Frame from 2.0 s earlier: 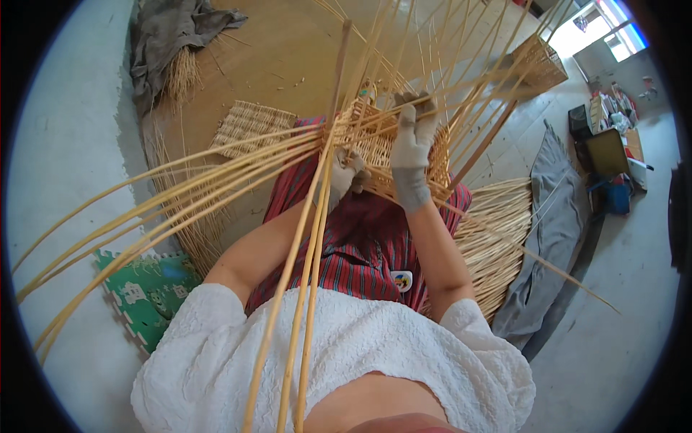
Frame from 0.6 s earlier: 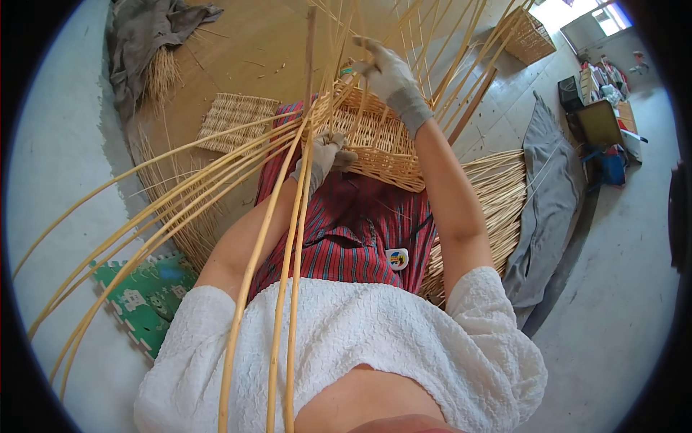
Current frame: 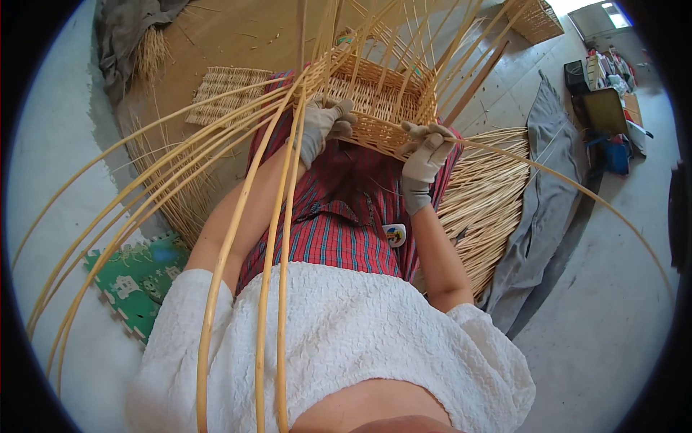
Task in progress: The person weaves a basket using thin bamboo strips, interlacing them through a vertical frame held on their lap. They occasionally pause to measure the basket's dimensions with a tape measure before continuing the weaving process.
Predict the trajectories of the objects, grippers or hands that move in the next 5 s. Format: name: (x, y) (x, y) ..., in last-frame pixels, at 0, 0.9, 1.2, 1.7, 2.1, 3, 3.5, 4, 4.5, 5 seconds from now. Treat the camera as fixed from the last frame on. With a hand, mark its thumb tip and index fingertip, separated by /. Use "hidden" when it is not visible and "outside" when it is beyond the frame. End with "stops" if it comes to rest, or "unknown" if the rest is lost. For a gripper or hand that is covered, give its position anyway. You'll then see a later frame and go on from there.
woven wicker basket: (374, 104) (359, 106) (368, 108) (357, 102) (358, 102) (366, 104) (357, 94) (361, 101) (371, 104) (372, 106)
thin bamboo strip with wavy tip: (541, 168) (546, 153) (547, 149) (522, 143) (454, 135) (524, 138) stops
left hand: (348, 101)/(343, 106) (375, 107)/(368, 116) (386, 105)/(373, 91) (416, 120)/(414, 115) (419, 127)/(419, 113) (383, 108)/(371, 103) (376, 120)/(398, 100) (307, 134)/(309, 126) (259, 111)/(261, 112) (274, 146)/(271, 135)
right hand: (438, 134)/(432, 126) (437, 84)/(449, 63) (461, 132)/(455, 125) (468, 124)/(486, 117) (455, 124)/(463, 114) (400, 126)/(428, 115) (389, 144)/(406, 104) (379, 155)/(393, 128) (314, 106)/(320, 92) (309, 108)/(314, 106)

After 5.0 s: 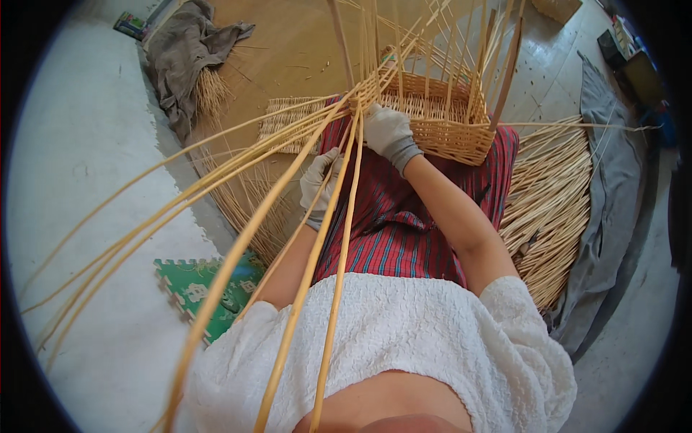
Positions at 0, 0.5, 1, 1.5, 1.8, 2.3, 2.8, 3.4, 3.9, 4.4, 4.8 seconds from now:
woven wicker basket: (427, 117) (421, 117) (421, 117) (430, 118) (423, 118) (434, 121) (424, 115) (422, 120) (414, 120) (411, 121) (424, 120)
thin bamboo strip: (287, 247) (285, 285) (457, 108) (515, 153) (362, 33) (497, 111) (514, 131) (552, 94) (548, 113) (544, 129) (590, 154)
left hand: (338, 161)/(335, 152) (353, 137)/(340, 98) (305, 166)/(314, 149) (381, 123)/(367, 107) (382, 115)/(369, 104) (383, 118)/(365, 107) (408, 125)/(409, 121) (422, 99)/(406, 91) (448, 121)/(447, 123) (464, 106)/(443, 89) (358, 125)/(346, 120)
right hand: (367, 125)/(372, 123) (320, 248)/(333, 231) (459, 106)/(448, 98) (458, 130)/(456, 122) (394, 51)/(391, 35) (433, 118)/(429, 114) (473, 126)/(476, 126) (486, 113)/(472, 108) (478, 89)/(486, 69) (508, 138)/(510, 129) (424, 139)/(418, 138)

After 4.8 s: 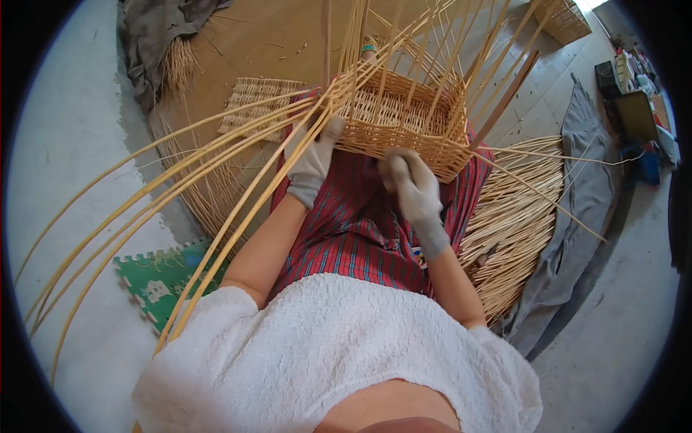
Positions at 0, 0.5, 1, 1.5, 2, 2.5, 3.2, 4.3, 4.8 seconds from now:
thin bamboo strip: hidden (400, 34) (361, 19) (495, 149) (398, 44) (508, 128) (552, 162) (554, 126) (563, 150)
left hand: (328, 125)/(316, 116) (333, 152)/(318, 114) (332, 151)/(325, 114) (352, 141)/(349, 121) (369, 111)/(371, 114) (382, 103)/(370, 108) (418, 118)/(408, 127) (458, 148)/(462, 105) (450, 164)/(470, 130)
right hand: (398, 154)/(391, 149) (348, 59)/(378, 64) (338, 31)/(343, 21) (455, 138)/(454, 134) (396, 34)/(409, 2) (447, 140)/(449, 133) (486, 139)/(485, 125) (511, 128)/(512, 121) (547, 152)/(550, 139)

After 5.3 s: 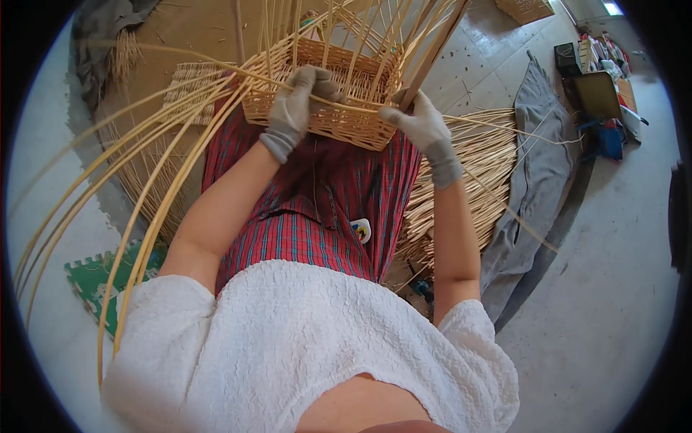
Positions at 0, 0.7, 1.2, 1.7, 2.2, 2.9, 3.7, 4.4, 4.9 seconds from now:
woven wicker basket: (328, 94) (329, 93) (329, 89) (328, 88) (328, 88) (321, 78) (319, 84) (325, 80) (321, 76)
thin bamboo strip: hidden hidden hidden (160, 274) (359, 98) (453, 142) (281, 6) (495, 141) (392, 142)
left hand: (321, 70)/(333, 76) (359, 125)/(372, 86) (260, 122)/(255, 107) (225, 134)/(211, 108) (195, 117)/(206, 106) (285, 89)/(271, 72) (277, 84)/(264, 72) (331, 89)/(324, 86) (328, 92)/(323, 88)
right hand: (387, 105)/(398, 93) (402, 92)/(410, 97) (401, 89)/(417, 82) (188, 247)/(186, 225) (389, 90)/(371, 96) (364, 105)/(364, 96) (296, 6)/outside (385, 99)/(392, 95) (351, 113)/(358, 107)

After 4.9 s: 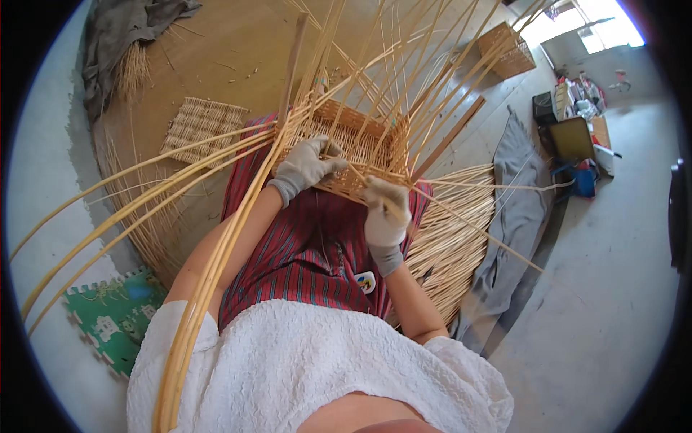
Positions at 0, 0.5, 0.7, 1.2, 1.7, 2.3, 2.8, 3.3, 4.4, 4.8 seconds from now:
woven wicker basket: (348, 149) (344, 151) (346, 159) (347, 159) (345, 158) (370, 167) (370, 167) (349, 151) (344, 156) (345, 156)
thin bamboo strip: (405, 216) (410, 170) (475, 203) (471, 231) (481, 237) (506, 256) stops
thin bamboo strip: hidden hidden hidden hidden hidden (140, 242) (249, 187) (389, 138) (413, 127) (505, 208)
left hand: (346, 160)/(341, 155) (342, 150)/(339, 151) (353, 132)/(336, 125) (374, 161)/(372, 155) (373, 160)/(376, 152) (273, 146)/(270, 134) (231, 172)/(249, 162) (315, 145)/(314, 142) (359, 153)/(349, 153) (366, 149)/(357, 143)
right hand: (372, 187)/(378, 183) (393, 155)/(405, 138) (400, 169)/(397, 166) (432, 194)/(433, 186) (415, 190)/(423, 173) (245, 235)/(232, 218) (319, 162)/(306, 143) (379, 133)/(392, 116) (407, 125)/(424, 104) (428, 188)/(428, 181)

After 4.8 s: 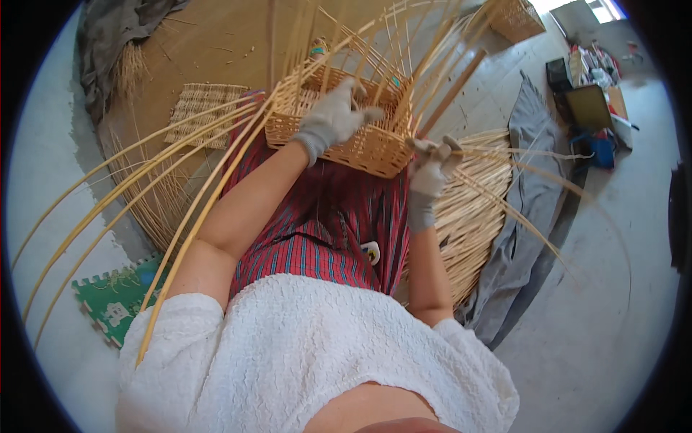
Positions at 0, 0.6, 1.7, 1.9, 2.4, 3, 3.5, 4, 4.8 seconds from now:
woven wicker basket: (341, 119) (344, 118) (344, 122) (345, 119) (344, 120) (344, 124) (331, 106) (321, 108) (341, 115)
thin bamboo strip: (519, 166) (450, 64) (283, 85) (423, 58) hidden hidden hidden hidden hidden
thin bamboo strip: hidden hidden hidden hidden hidden (217, 273) (481, 160) (359, 80) (317, 52)
left hand: (363, 110)/(354, 105) (397, 124)/(392, 129) (345, 82)/(355, 90) (440, 67)/(428, 66) (295, 133)/(294, 130) (239, 134)/(241, 112) (293, 116)/(282, 91) (300, 114)/(286, 89) (294, 107)/(282, 88)
right hand: (433, 146)/(432, 139) (450, 71)/(480, 45) (393, 136)/(415, 126) (403, 126)/(418, 130) (413, 118)/(429, 113) (270, 234)/(281, 226) (388, 127)/(386, 120) (340, 86)/(339, 68) (322, 70)/(337, 35)

